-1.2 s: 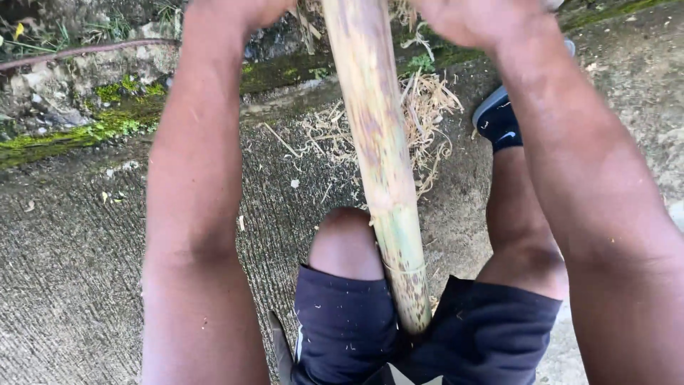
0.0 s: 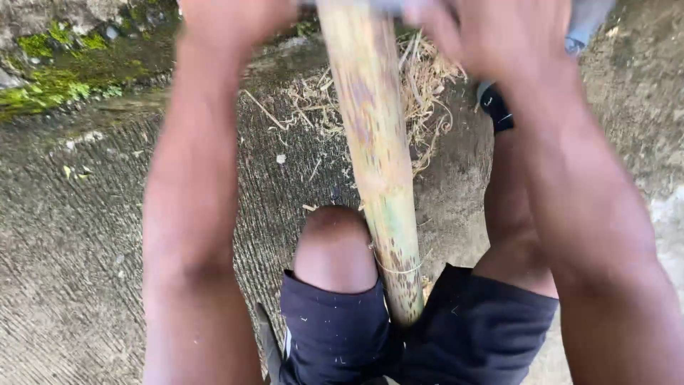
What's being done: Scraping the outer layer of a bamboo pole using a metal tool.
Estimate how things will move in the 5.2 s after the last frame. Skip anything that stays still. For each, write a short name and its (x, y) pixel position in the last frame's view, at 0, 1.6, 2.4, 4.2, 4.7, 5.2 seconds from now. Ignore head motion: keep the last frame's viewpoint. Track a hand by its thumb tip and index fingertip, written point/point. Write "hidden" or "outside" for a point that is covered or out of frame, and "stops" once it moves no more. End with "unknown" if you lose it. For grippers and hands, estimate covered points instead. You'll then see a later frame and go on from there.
metal scraping blade: (387, 5) (368, 36) outside (352, 31) outside outside
right hand: (423, 47)/(462, 46) (407, 61)/(445, 66) (399, 4)/(450, 13) (374, 41)/(424, 46) outside outside

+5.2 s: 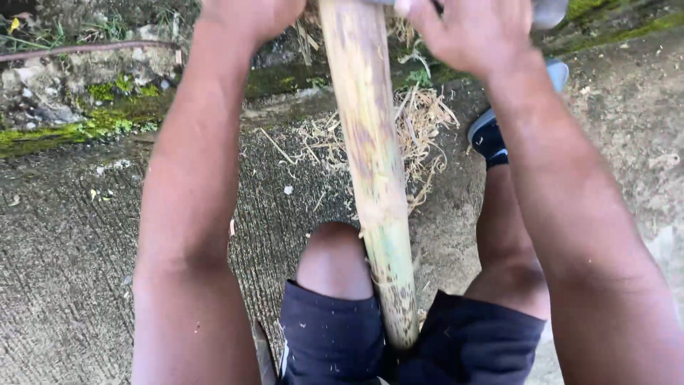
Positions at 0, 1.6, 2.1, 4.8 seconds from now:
metal scraping blade: (387, 2) (377, 47) (384, 134) (374, 88)
right hand: (410, 30)/(430, 24) (389, 65)/(424, 78) (398, 134)/(433, 143) (392, 101)/(423, 117)

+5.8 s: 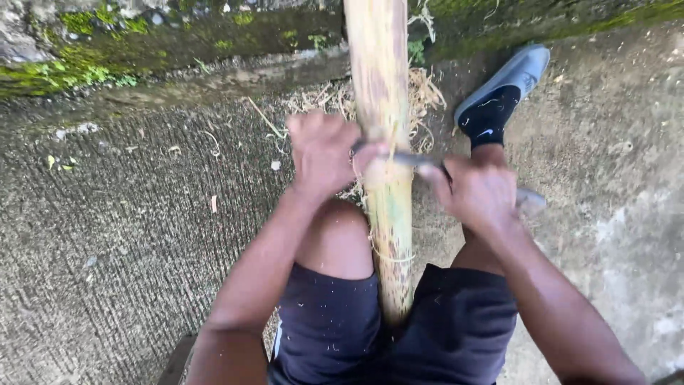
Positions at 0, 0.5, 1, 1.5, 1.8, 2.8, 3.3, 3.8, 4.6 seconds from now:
metal scraping blade: (410, 159) (401, 198) (383, 28) (374, 67) (384, 169) (394, 212) (385, 115) (379, 33) (395, 70)
left hand: (386, 140)/(352, 130) (383, 190)/(352, 180) unknown
right hand: (422, 160)/(451, 167) (417, 209)/(442, 220) (410, 59)/(441, 71) (401, 83)/(435, 94) (406, 177)/(437, 182) (414, 222)/(446, 232) (402, 123)/(429, 138) (394, 50)/(419, 58) (409, 88)/(434, 107)

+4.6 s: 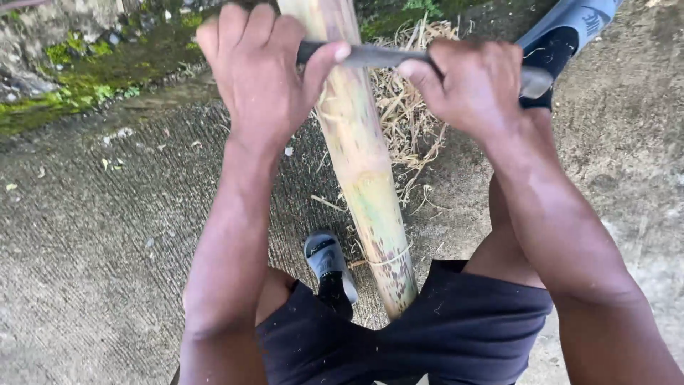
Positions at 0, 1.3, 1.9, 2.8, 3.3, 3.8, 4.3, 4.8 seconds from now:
metal scraping blade: (376, 57) (396, 190) (386, 165) (397, 177) (386, 150) (371, 70) (368, 36) (383, 114)
left hand: (344, 59)/(300, 50) (372, 190)/(343, 190) (356, 162)/(318, 155) (372, 181)/(339, 185) (362, 153)/(330, 154) (343, 60)/(313, 58) (342, 19)/(304, 9) (363, 99)/(336, 93)
right hand: (401, 71)/(437, 85) (416, 194)/(444, 196) (397, 168)/(424, 168) (419, 180)/(456, 184) (406, 154)/(439, 158) (393, 81)/(419, 93) (388, 55)/(413, 66) (403, 124)/(428, 139)

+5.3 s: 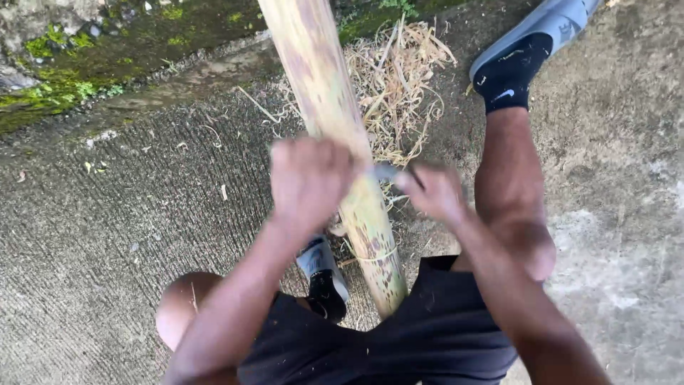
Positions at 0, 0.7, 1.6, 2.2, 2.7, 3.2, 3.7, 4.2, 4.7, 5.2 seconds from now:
metal scraping blade: (383, 172) (364, 104) (362, 104) (365, 146) (367, 141) (376, 144) (375, 164) (364, 136) (362, 101) (371, 165)
left hand: (359, 167)/(333, 166) (355, 85)/(317, 76) (348, 99)/(320, 87) (349, 132)/(316, 131) (338, 137)/(317, 128) (360, 135)/(325, 121) (357, 145)/(338, 137) (341, 126)/(321, 124) (348, 73)/(336, 75) (348, 146)/(339, 143)
right hand: (401, 180)/(417, 187) (379, 112)/(395, 127) (381, 123)/(396, 136) (382, 150)/(397, 160) (382, 145)/(392, 162) (385, 149)/(392, 168) (384, 169)/(391, 183) (372, 145)/(383, 165) (371, 130)/(379, 150) (381, 173)/(386, 192)

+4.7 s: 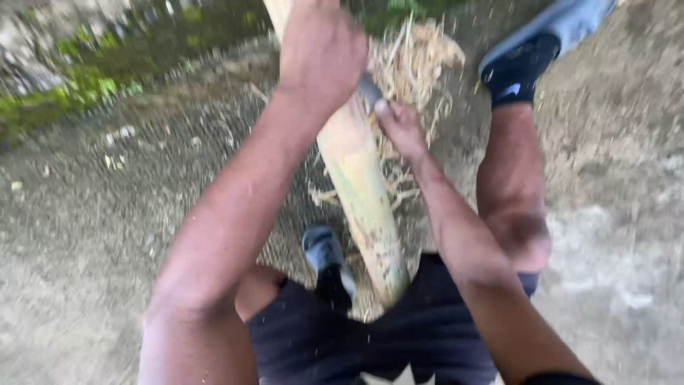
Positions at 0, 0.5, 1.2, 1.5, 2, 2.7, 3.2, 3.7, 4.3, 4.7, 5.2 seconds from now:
metal scraping blade: (369, 90) (378, 154) (371, 131) (380, 165) (380, 205) (383, 201) (348, 99) (346, 79) (310, 71) (383, 164) (381, 205)
left hand: (352, 60)/(341, 62) (352, 132)/(343, 130) (364, 114)/(337, 104) (365, 147)/(347, 141) (367, 195)/(347, 192) (369, 200)/(331, 202) (318, 94)/(292, 85) (316, 79)/(283, 74) (277, 77)/(247, 78) (351, 150)/(319, 145) (356, 214)/(323, 215)
right hand: (380, 120)/(388, 141) (389, 163)/(394, 183) (383, 147)/(383, 155) (387, 175)/(388, 190) (394, 211)/(402, 224) (401, 203)/(423, 211) (373, 104)/(405, 118) (373, 89)/(407, 97) (337, 79)/(377, 84) (403, 158)/(435, 162) (401, 213)/(431, 216)

